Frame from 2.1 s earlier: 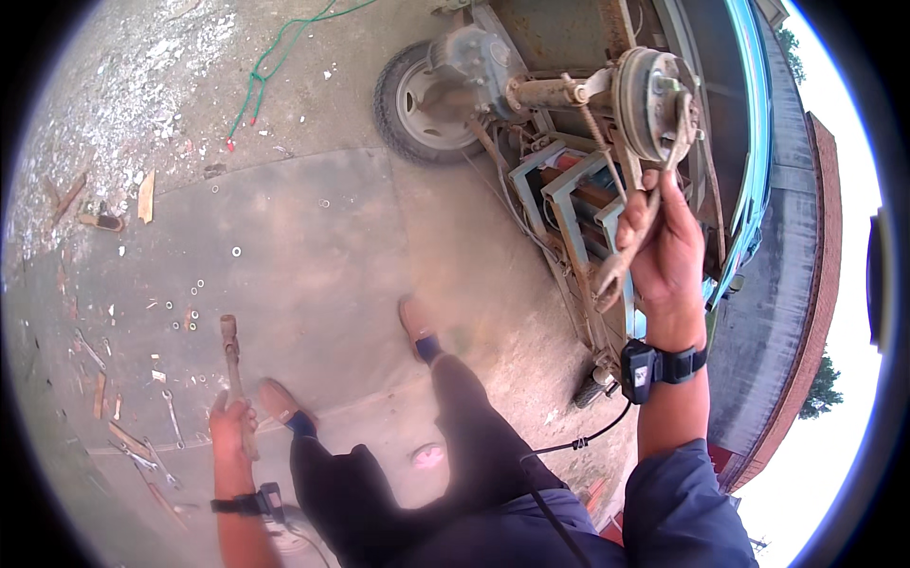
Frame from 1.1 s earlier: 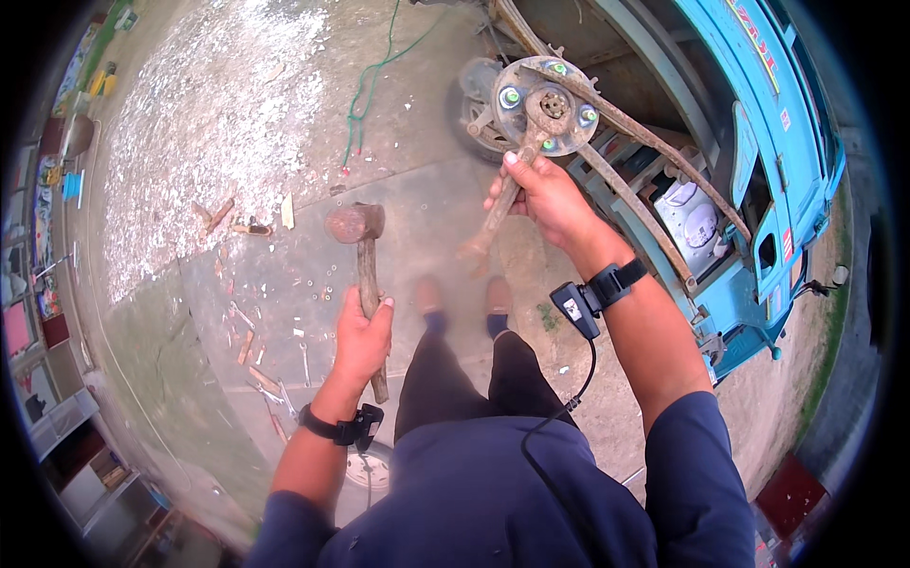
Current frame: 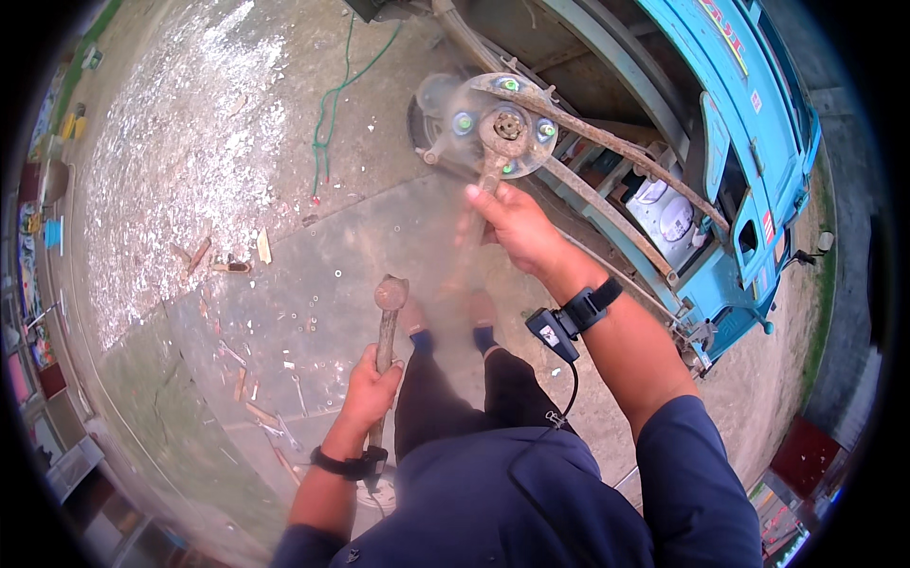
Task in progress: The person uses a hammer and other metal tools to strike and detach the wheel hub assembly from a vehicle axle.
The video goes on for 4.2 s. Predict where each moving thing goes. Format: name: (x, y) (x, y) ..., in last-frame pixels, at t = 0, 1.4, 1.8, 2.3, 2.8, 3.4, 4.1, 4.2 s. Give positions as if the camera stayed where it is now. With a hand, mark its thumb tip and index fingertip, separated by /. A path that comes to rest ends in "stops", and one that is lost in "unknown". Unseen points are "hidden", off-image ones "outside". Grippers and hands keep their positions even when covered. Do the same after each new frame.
ball-peen hammer with wooden handle: (387, 334) (455, 338) (463, 342) (438, 351) (443, 342) (386, 347) (297, 316) (297, 316)
large rusty open-end wrench: (483, 196) (501, 208) (506, 212) (505, 209) (574, 182) (588, 201) (378, 304) (342, 294)
left hand: (399, 363)/(391, 363) (454, 375)/(444, 372) (466, 382)/(455, 369) (452, 379)/(443, 376) (453, 369)/(443, 365) (393, 368)/(384, 367) (335, 374)/(315, 353) (365, 374)/(362, 342)
right hand: (468, 190)/(464, 203) (483, 193)/(483, 208) (489, 192)/(489, 209) (508, 215)/(493, 244) (577, 182)/(594, 217) (604, 212)/(620, 241) (396, 316)/(392, 327) (347, 321)/(341, 324)

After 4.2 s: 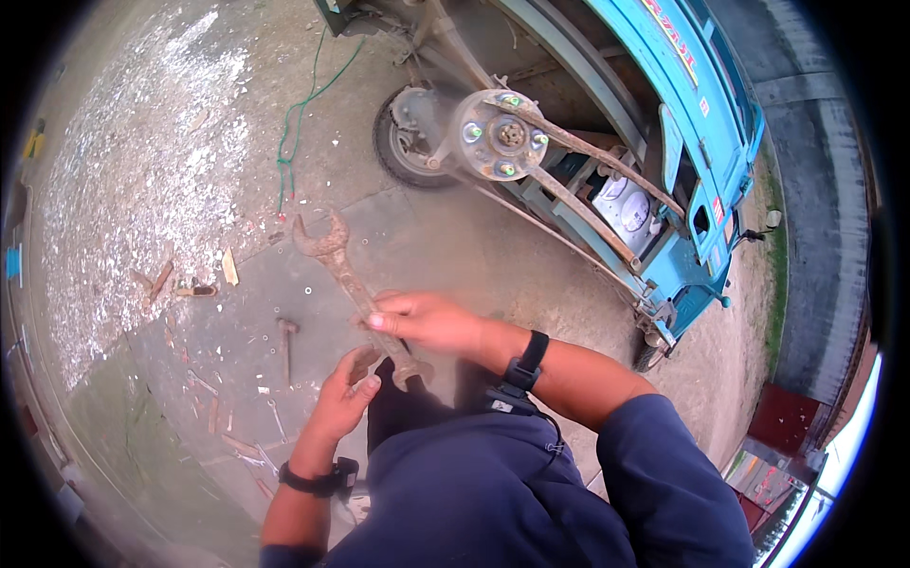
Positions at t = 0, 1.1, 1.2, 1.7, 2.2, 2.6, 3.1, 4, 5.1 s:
large rusty open-end wrench: (358, 295) (403, 243) (408, 245) (413, 234) (416, 204) (393, 217) (398, 217) (401, 153) (467, 227)
long rusty pry bar: (597, 152) (559, 161) (559, 162) (521, 196) (547, 207) (549, 207) (529, 220) (522, 226) (518, 224)
round wheel hub with four studs: (499, 135) (499, 135) (497, 135) (456, 144) (498, 134) (496, 136) (485, 138) stops
rusty castle nut: (510, 135) (510, 135) (510, 135) (510, 135) (510, 135) (510, 135) (510, 135) (503, 136) (481, 139)
left hand: (377, 378)/(363, 349) (429, 305)/(425, 304) (434, 307)/(430, 306) (438, 302)/(434, 302) (438, 257)/(430, 259) (410, 261)/(404, 264) (404, 255)/(394, 269) (383, 165)/(350, 168) (477, 263)/(471, 264)
right hand: (370, 320)/(355, 327) (642, 208)/(658, 199) (642, 207)/(653, 201) (585, 269)/(594, 263) (612, 300)/(617, 302) (617, 297)/(623, 302) (575, 323)/(580, 330) (561, 332)/(563, 337) (550, 337)/(551, 347)

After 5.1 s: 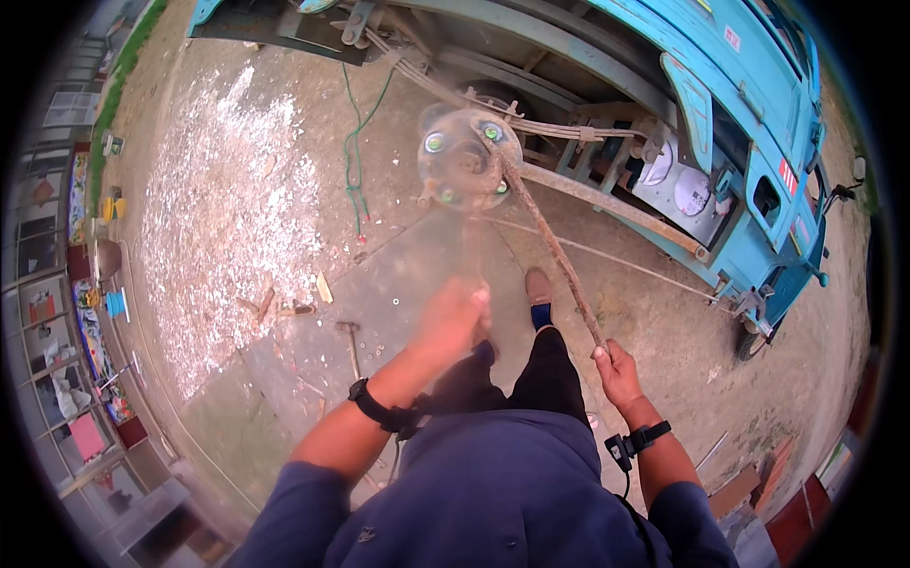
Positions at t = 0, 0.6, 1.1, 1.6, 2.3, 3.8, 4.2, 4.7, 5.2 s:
large rusty open-end wrench: (472, 256) (376, 189) (386, 170) (547, 239) (386, 188) (443, 187) (454, 174) stops
left hand: (483, 292)/(483, 290) (347, 213)/(328, 205) (361, 188)/(340, 176) (564, 256)/(572, 263) (382, 197)/(354, 197) (461, 190)/(447, 155) (469, 183)/(445, 159) (477, 181)/(453, 151) (474, 186)/(451, 154)

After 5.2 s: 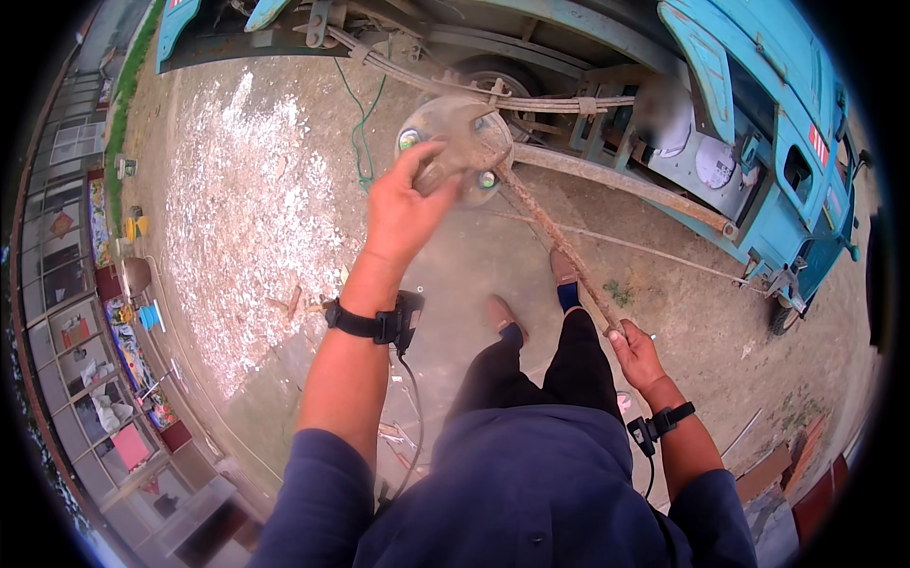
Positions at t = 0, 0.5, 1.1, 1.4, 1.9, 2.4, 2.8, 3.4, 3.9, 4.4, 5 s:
ball-peen hammer with wooden handle: (382, 338) (382, 338) (382, 338) (382, 338) (382, 338) (382, 329) (376, 331) (359, 357) (402, 220) (416, 209) (366, 215)
large rusty open-end wrench: (435, 172) (385, 225) (408, 427) (403, 440) (374, 392) (377, 369) (377, 369) hidden hidden hidden hidden
long rusty pry bar: (553, 230) (574, 222) (439, 305) (445, 318) (393, 296) (415, 292) (420, 302) stops
left hand: (460, 181)/(432, 148) (418, 216)/(401, 208) (421, 400)/(425, 397) (436, 433)/(439, 428) (393, 402)/(387, 399) (400, 356)/(391, 353) (391, 357)/(389, 360) (388, 388)/(386, 385) (409, 298)/(416, 305) (415, 289)/(412, 298) (392, 299)/(405, 305)
right hand: (611, 333)/(617, 340) (635, 332)/(644, 344) (569, 344)/(588, 347) (528, 322)/(549, 321) (436, 302)/(449, 300) (455, 313)/(463, 304) (453, 318)/(461, 307) (573, 338)/(581, 324) (650, 367)/(650, 360) (634, 376)/(633, 367) (631, 373)/(630, 364)

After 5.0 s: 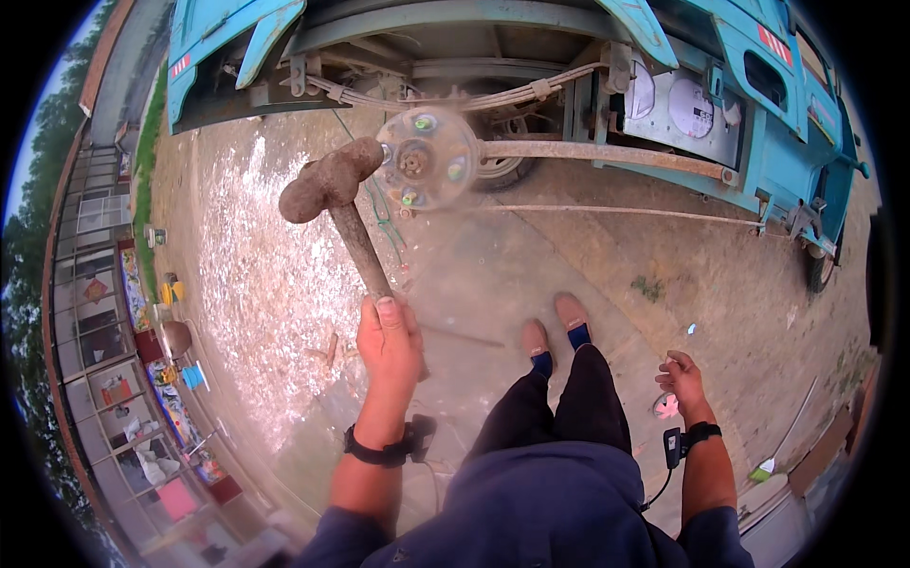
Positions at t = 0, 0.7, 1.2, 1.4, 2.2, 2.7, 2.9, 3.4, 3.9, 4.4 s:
ball-peen hammer with wooden handle: (347, 222) (239, 319) (254, 282) (387, 229) (317, 220) (341, 223) (191, 328) (315, 230) (252, 243) (284, 210)
left hand: (383, 298)/(402, 309) (343, 347)/(368, 330) (359, 336)/(374, 320) (400, 310)/(398, 313) (363, 305)/(377, 311) (367, 305)/(379, 317) (311, 336)/(338, 311) (355, 297)/(376, 313) (312, 293)/(324, 308) (346, 279)/(353, 288)
right hand: (668, 361)/(667, 354) (667, 360)/(665, 354) (665, 361)/(664, 355) (661, 362)/(660, 355) (659, 360)/(658, 354) (658, 359)/(656, 352) (659, 359)/(657, 352) (612, 307)/(620, 269) (471, 186)/(482, 171) (484, 178)/(485, 167)

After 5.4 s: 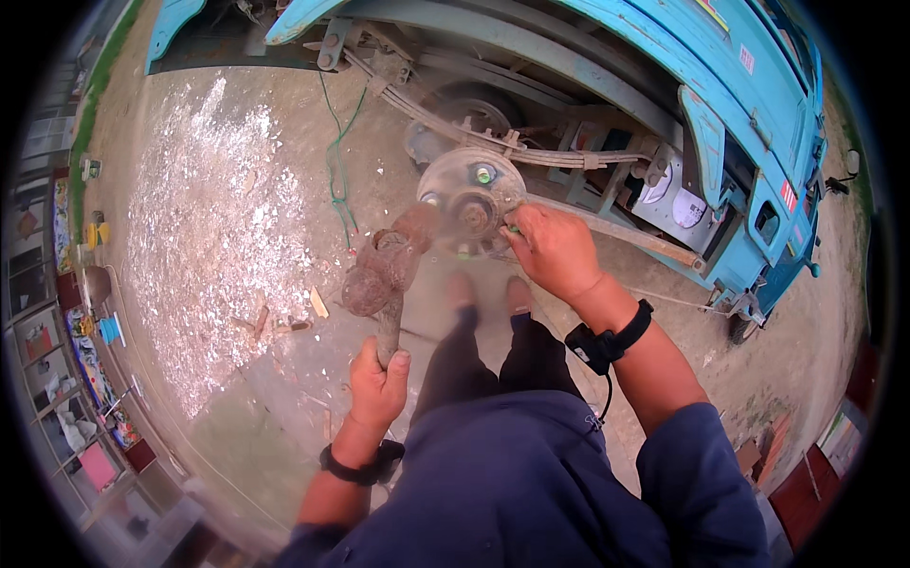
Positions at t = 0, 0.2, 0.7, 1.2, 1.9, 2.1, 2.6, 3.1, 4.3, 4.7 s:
ball-peen hammer with wooden handle: (390, 294) (403, 293) (431, 279) (439, 275) (427, 287) (359, 351) (359, 299) (367, 306) (380, 306) (447, 293)
left hand: (406, 351)/(395, 356) (415, 351)/(403, 357) (428, 348)/(414, 345) (433, 349)/(415, 348) (439, 365)/(419, 366) (434, 367)/(417, 361) (391, 364)/(389, 373) (384, 357)/(385, 367) (387, 356)/(388, 366) (436, 362)/(427, 356)
right hand: (512, 231)/(518, 221) (510, 232)/(516, 223) (510, 239)/(516, 220) (583, 256)/(590, 229) (592, 261)/(595, 235) (585, 255)/(590, 229) (481, 244)/(490, 207) (491, 236)/(495, 208) (502, 240)/(489, 201) (571, 251)/(576, 209)

